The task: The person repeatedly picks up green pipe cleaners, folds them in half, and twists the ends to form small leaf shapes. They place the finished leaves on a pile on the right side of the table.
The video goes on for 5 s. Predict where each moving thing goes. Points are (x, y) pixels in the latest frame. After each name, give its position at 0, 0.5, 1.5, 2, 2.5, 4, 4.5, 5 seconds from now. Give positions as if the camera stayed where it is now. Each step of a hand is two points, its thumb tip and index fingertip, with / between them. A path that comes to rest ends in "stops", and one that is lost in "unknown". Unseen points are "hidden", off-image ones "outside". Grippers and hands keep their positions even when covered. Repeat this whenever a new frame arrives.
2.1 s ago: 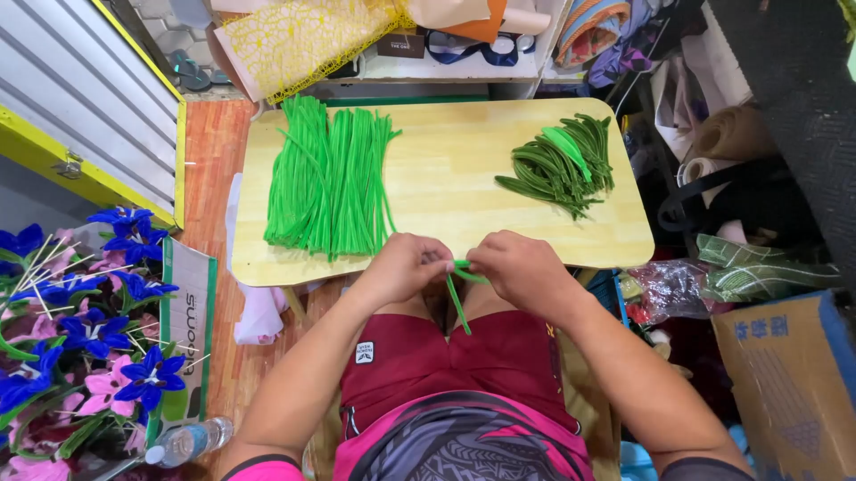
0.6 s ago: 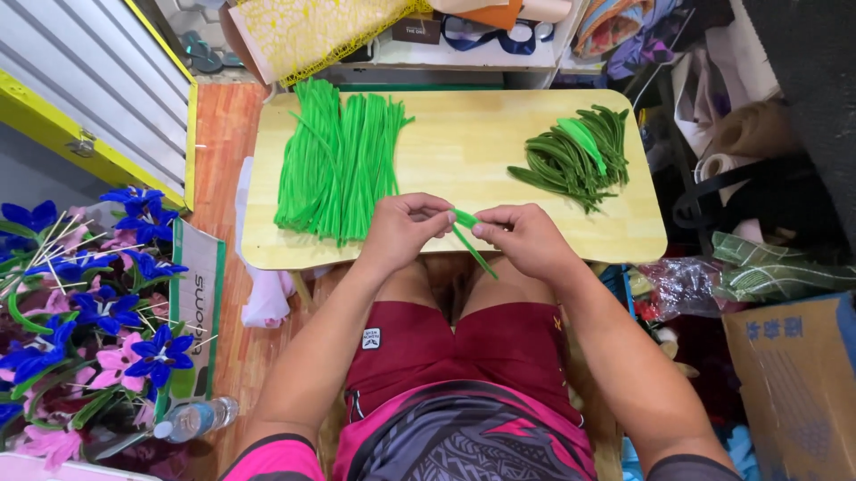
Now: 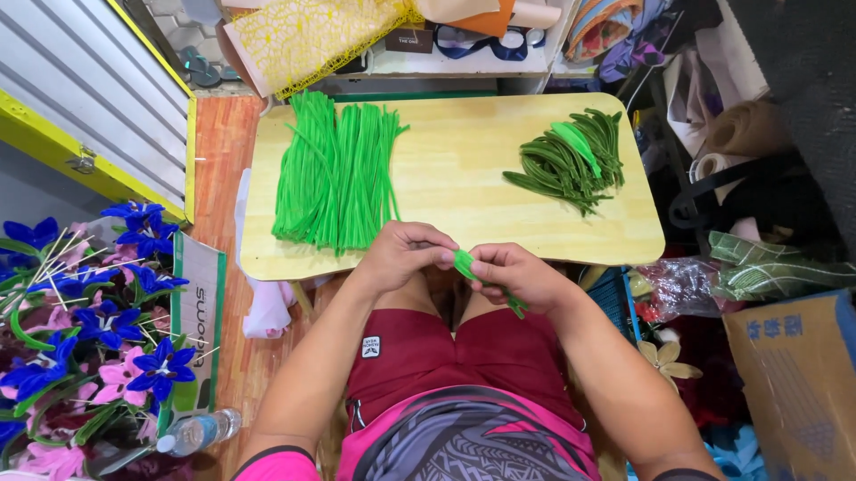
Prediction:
bright green pipe cleaner leaf: (468, 267) (469, 260) (461, 222) (482, 191) (456, 223) (495, 249) (511, 247) (487, 236)
left hand: (453, 255)/(454, 245) (452, 232)/(453, 230) (427, 193)/(418, 181) (472, 254)/(468, 224) (455, 269)/(498, 219) (485, 247)/(480, 249) (501, 246)/(497, 252) (484, 235)/(475, 240)
right hand: (469, 265)/(469, 276) (470, 252)/(463, 254) (495, 243)/(490, 257) (509, 226)/(505, 248) (491, 253)/(511, 214) (509, 251)/(509, 250) (510, 247)/(509, 245) (494, 223)/(495, 222)

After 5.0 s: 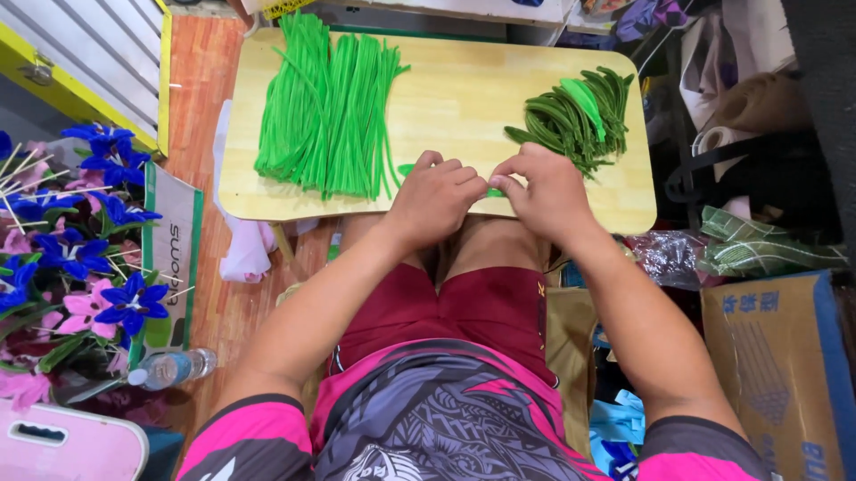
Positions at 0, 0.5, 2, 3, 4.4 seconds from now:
bright green pipe cleaner leaf: (487, 191) (471, 182) (471, 217) (471, 218) (461, 149)
left hand: (484, 188)/(474, 194) (465, 185)/(458, 190) (468, 210)/(469, 220) (471, 212)/(471, 221) (493, 180)/(499, 182)
right hand: (495, 177)/(496, 177) (473, 188)/(478, 197) (476, 215)/(480, 214) (475, 216)/(479, 218) (490, 198)/(486, 220)

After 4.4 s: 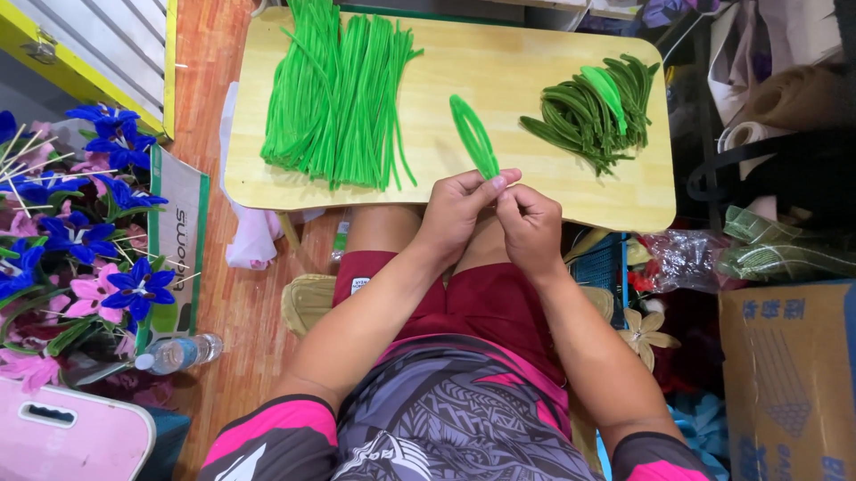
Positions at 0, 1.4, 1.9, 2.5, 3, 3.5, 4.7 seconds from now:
bright green pipe cleaner leaf: (475, 140) (476, 187) (458, 221) (482, 168) (448, 178) (613, 71) (606, 91)
left hand: (507, 175)/(514, 177) (408, 134)/(415, 128) (426, 140)/(424, 168) (505, 199)/(503, 211) (429, 145)/(424, 130) (444, 152)/(445, 146) (389, 124)/(388, 121)
right hand: (503, 193)/(498, 215) (505, 224)/(510, 244) (473, 235)/(472, 256) (502, 213)/(497, 240) (477, 214)/(481, 247) (623, 105)/(627, 108) (396, 136)/(402, 143)

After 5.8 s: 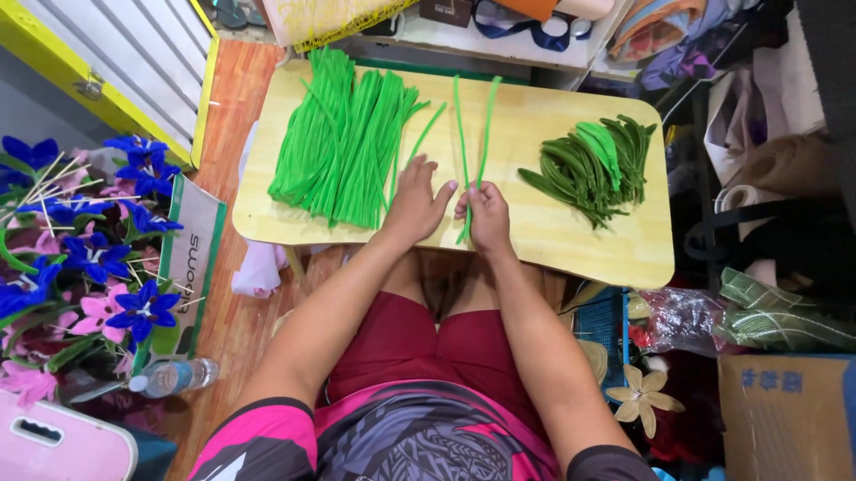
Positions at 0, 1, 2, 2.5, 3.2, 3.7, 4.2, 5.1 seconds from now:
green pipe cleaner: (463, 150) (475, 217) (440, 245) (472, 255) (484, 266) (481, 274) (461, 244) (452, 237)
green pipe cleaner: (484, 150) (422, 195) stops
left hand: (455, 181)/(436, 165) (453, 157)/(442, 158) (405, 128)/(424, 139) (478, 169)/(504, 198) (507, 207)/(524, 201) (478, 186)/(514, 192) (416, 162)/(427, 193) (407, 163)/(417, 191)
right hand: (473, 187)/(469, 186) (494, 250)/(494, 248) (459, 297)/(451, 291) (476, 238)/(485, 224) (479, 224)/(476, 221) (479, 231)/(475, 219) (467, 265)/(477, 266) (470, 254)/(469, 250)

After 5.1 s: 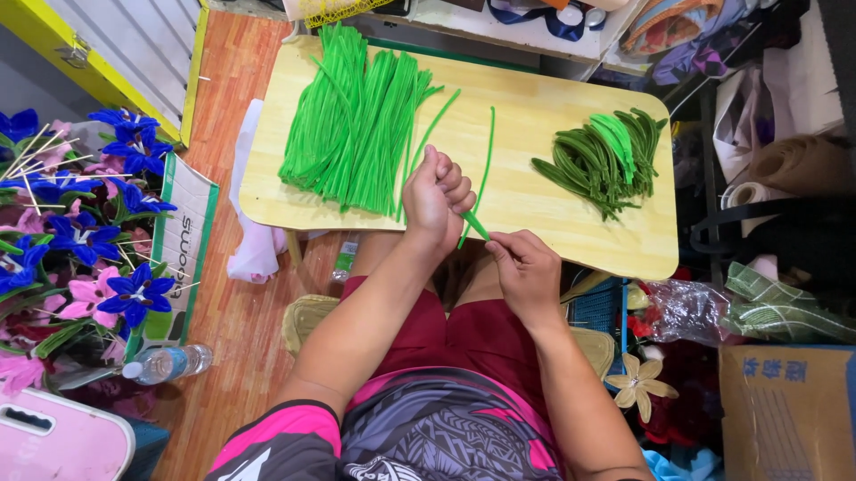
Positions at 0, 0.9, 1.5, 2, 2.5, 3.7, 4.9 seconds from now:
green pipe cleaner: (472, 222) (429, 175) (423, 144) (439, 156) (446, 165) (434, 160) (528, 224)
green pipe cleaner: (486, 174) (479, 178) (452, 189) (423, 173) (420, 170) (432, 202) (582, 260)
left hand: (428, 145)/(439, 174) (438, 181)/(436, 167) (437, 150)/(422, 145) (454, 158)/(437, 157) (457, 163)/(446, 163) (429, 154)/(442, 154) (557, 217)/(560, 223)
right hand: (489, 240)/(488, 236) (487, 230)/(460, 216) (469, 186)/(471, 179) (454, 176)/(455, 172) (454, 176)/(454, 174) (456, 248)/(467, 188) (563, 205)/(560, 182)

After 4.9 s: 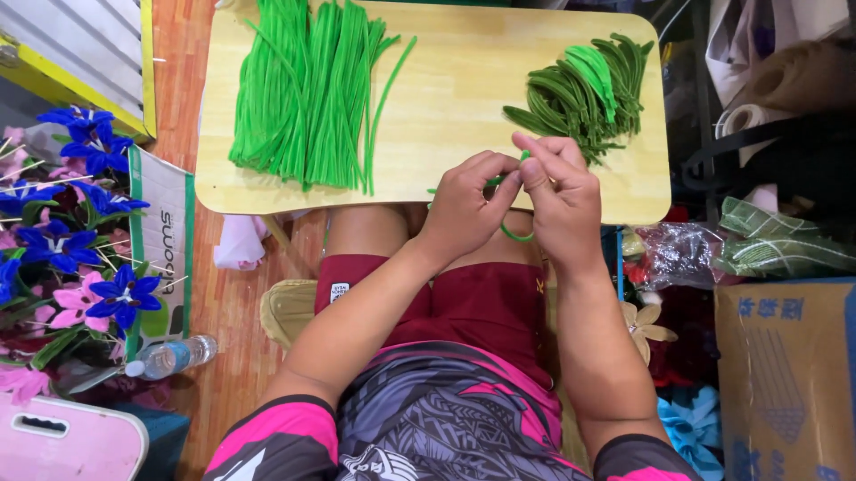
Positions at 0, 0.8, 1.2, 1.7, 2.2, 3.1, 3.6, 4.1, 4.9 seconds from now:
green pipe cleaner: (490, 183) (522, 206) (512, 190) (389, 210) (420, 224) (480, 251) (418, 238) (362, 225) (432, 190)
green pipe cleaner: (512, 230) (564, 180) (587, 165) (545, 170) (505, 212) (436, 285) (426, 285) (422, 282) (451, 260)
left hand: (520, 173)/(524, 179) (524, 204)/(529, 207) (514, 193)/(519, 190) (484, 186)/(486, 191) (474, 213)/(477, 215) (468, 247)/(475, 254) (470, 240)/(472, 238) (466, 225)/(458, 222) (455, 227)/(454, 227)
right hand: (525, 158)/(521, 132) (636, 134)/(617, 124) (698, 130)/(684, 114) (644, 137)/(628, 134) (478, 220)/(471, 202) (494, 247)/(476, 253) (487, 238)/(482, 248) (478, 228)/(478, 239) (495, 216)/(495, 224)

